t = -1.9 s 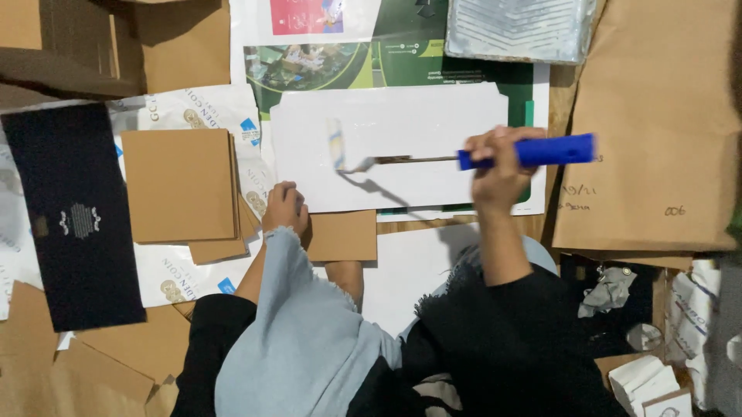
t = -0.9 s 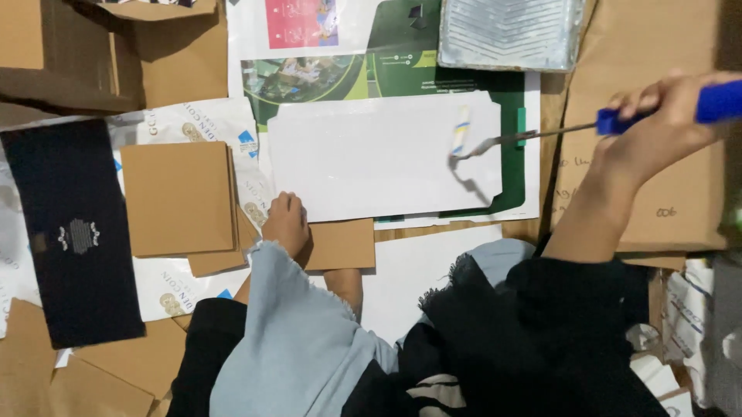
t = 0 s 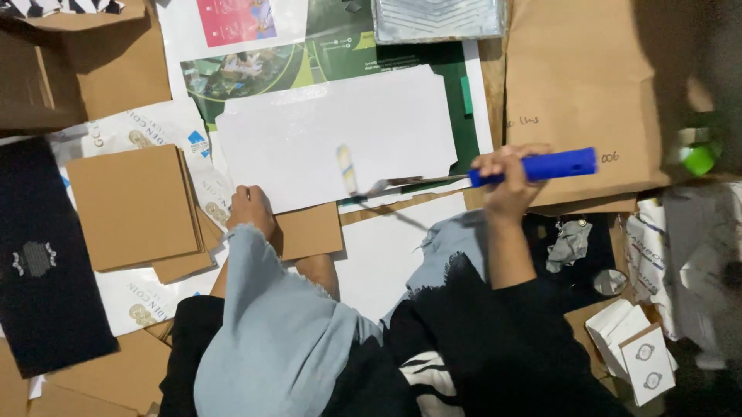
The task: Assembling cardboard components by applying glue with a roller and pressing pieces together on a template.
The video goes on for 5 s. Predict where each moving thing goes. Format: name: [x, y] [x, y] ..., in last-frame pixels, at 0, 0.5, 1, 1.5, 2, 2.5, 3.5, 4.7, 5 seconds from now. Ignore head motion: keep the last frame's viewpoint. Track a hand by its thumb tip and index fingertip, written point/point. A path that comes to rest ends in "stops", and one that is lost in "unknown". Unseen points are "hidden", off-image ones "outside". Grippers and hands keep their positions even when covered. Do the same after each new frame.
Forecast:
glue roller with blue handle: [477, 178] [514, 181] [463, 169] [493, 195] [524, 241] [564, 242] [363, 162] [274, 124] [305, 174]
left hand: [262, 214]/[256, 198] [262, 216]/[253, 195] [263, 218]/[254, 197] [263, 219]/[254, 198] [264, 226]/[254, 205] [264, 232]/[256, 205] [254, 218]/[252, 209] [173, 213]/[163, 202] [170, 217]/[160, 206]
right hand: [501, 153]/[521, 155] [533, 185]/[567, 178] [457, 189]/[461, 195] [511, 199]/[512, 215] [565, 261]/[565, 273] [609, 266]/[620, 276] [404, 124]/[430, 119] [293, 76]/[312, 81] [318, 132]/[340, 136]

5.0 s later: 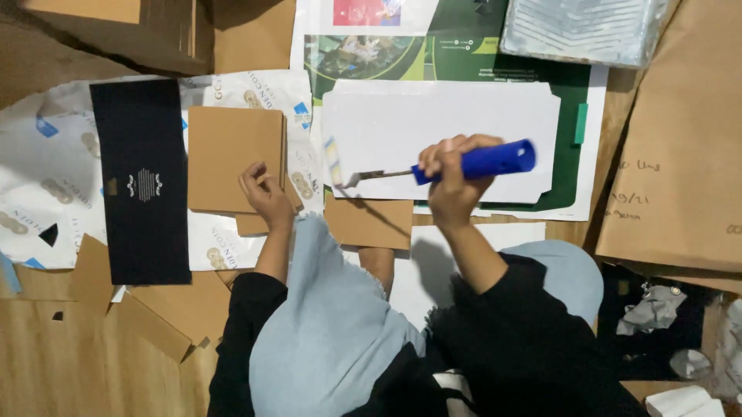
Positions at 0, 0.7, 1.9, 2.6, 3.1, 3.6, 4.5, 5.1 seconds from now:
glue roller with blue handle: [422, 174] [446, 218] [437, 166] [551, 174] [704, 234] outside [613, 143] [683, 104]
left hand: [267, 178]/[262, 166] [307, 186]/[306, 174] [276, 177]/[271, 167] [308, 170]/[306, 160] [333, 158]/[332, 150] [347, 146]/[347, 138] [321, 193]/[319, 183] [279, 186]/[255, 176]
right hand: [448, 137]/[469, 146] [486, 200]/[504, 210] [482, 140]/[493, 150] [654, 157]/[653, 167] outside outside [734, 139]/[709, 142] outside/[721, 138]

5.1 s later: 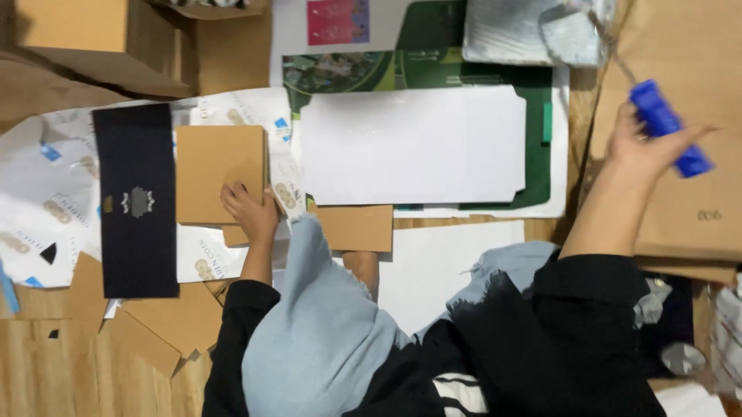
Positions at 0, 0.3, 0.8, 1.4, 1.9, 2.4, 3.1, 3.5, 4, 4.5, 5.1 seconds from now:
glue roller with blue handle: [642, 93] [592, 114] [586, 125] stops
brown cardboard square: [220, 174] [220, 174] [219, 176] [256, 101] [405, 159] [433, 212] [413, 150] stops
left hand: [263, 191]/[239, 182] [258, 196]/[235, 188] [261, 199]/[236, 191] [211, 156]/[210, 142] [337, 168]/[344, 158] [373, 181]/[376, 182] [364, 190]/[358, 177] [364, 200]/[353, 176] [368, 197]/[359, 168] stops
right hand: [718, 124]/[678, 121] [631, 136]/[595, 132] [546, 179]/[533, 179] [470, 181]/[457, 182] [469, 172]/[463, 162] [512, 161]/[484, 166] [452, 172]/[464, 154] [448, 169]/[463, 142] stops

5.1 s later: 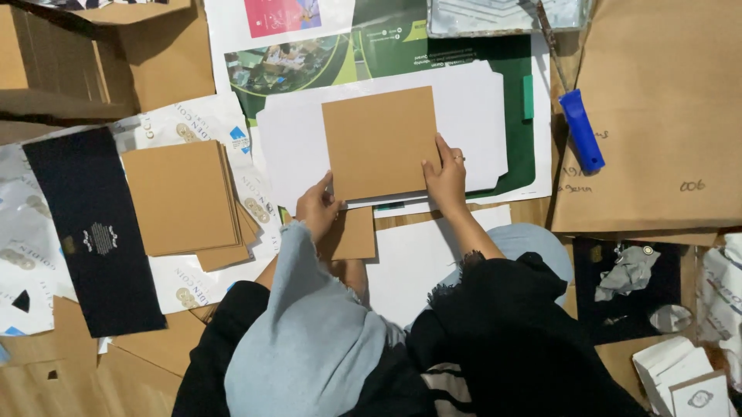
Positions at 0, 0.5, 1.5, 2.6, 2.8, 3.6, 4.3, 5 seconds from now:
left hand: [343, 205]/[330, 174] [345, 205]/[331, 174] [340, 165]/[332, 135] [338, 175]/[333, 134] [339, 176]/[334, 134] [339, 174]/[334, 134] [339, 175]/[334, 135] [335, 196]/[334, 177]
right hand: [425, 165]/[438, 137] [426, 163]/[438, 136] [425, 165]/[437, 137] [425, 166]/[436, 139] [424, 166]/[436, 139] [423, 170]/[436, 139] [428, 163]/[439, 141] [459, 169]/[458, 167]

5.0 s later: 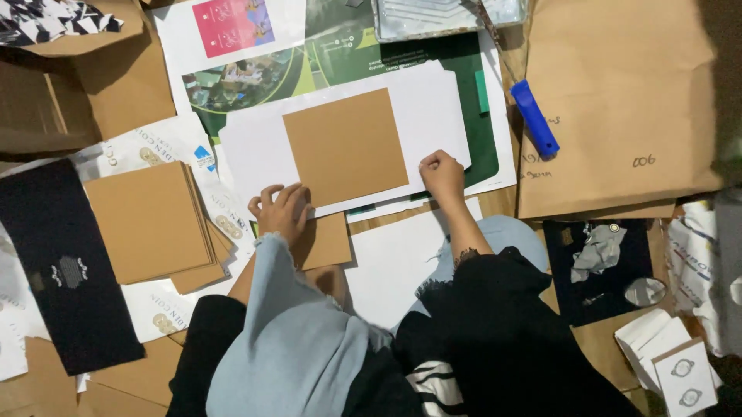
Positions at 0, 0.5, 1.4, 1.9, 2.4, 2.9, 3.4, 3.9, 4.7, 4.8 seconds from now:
left hand: [307, 206]/[304, 188] [305, 211]/[308, 202] [306, 214]/[309, 207] [309, 211]/[310, 206] [307, 207]/[305, 207] [300, 210]/[299, 201] [307, 212]/[302, 204] stops
right hand: [425, 168]/[424, 166] [409, 182]/[412, 187] [407, 184]/[413, 185] [365, 183]/[369, 168] [305, 174]/[303, 140] [308, 176]/[306, 140] [351, 196]/[357, 165] stops

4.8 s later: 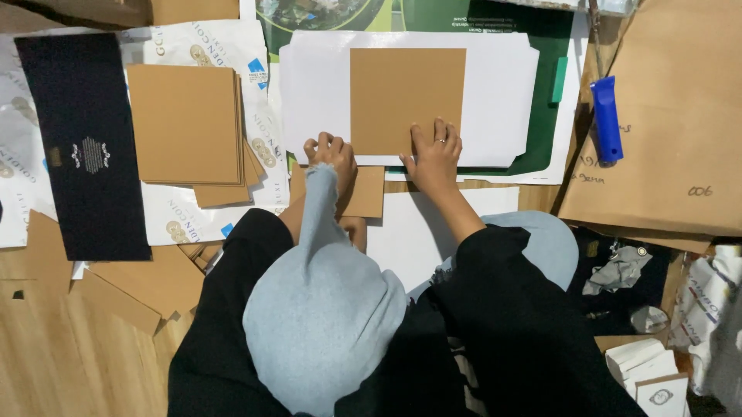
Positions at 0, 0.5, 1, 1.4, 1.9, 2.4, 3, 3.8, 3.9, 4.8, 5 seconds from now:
left hand: [347, 158]/[344, 157] [349, 158]/[345, 158] [349, 161]/[348, 157] [354, 168]/[353, 157] [354, 161]/[353, 146] [350, 158]/[351, 153] [349, 158]/[351, 157] [244, 135]/[220, 121] [229, 140]/[200, 126] [277, 165]/[275, 149] [234, 175]/[203, 169]
right hand: [404, 155]/[414, 129] [404, 155]/[414, 128] [406, 155]/[416, 129] [416, 151]/[422, 129] [491, 138]/[484, 129] [458, 155]/[466, 157] [456, 154]/[464, 155] [431, 145]/[442, 137] [429, 145]/[441, 137] [447, 142]/[453, 138] [440, 146]/[446, 142]

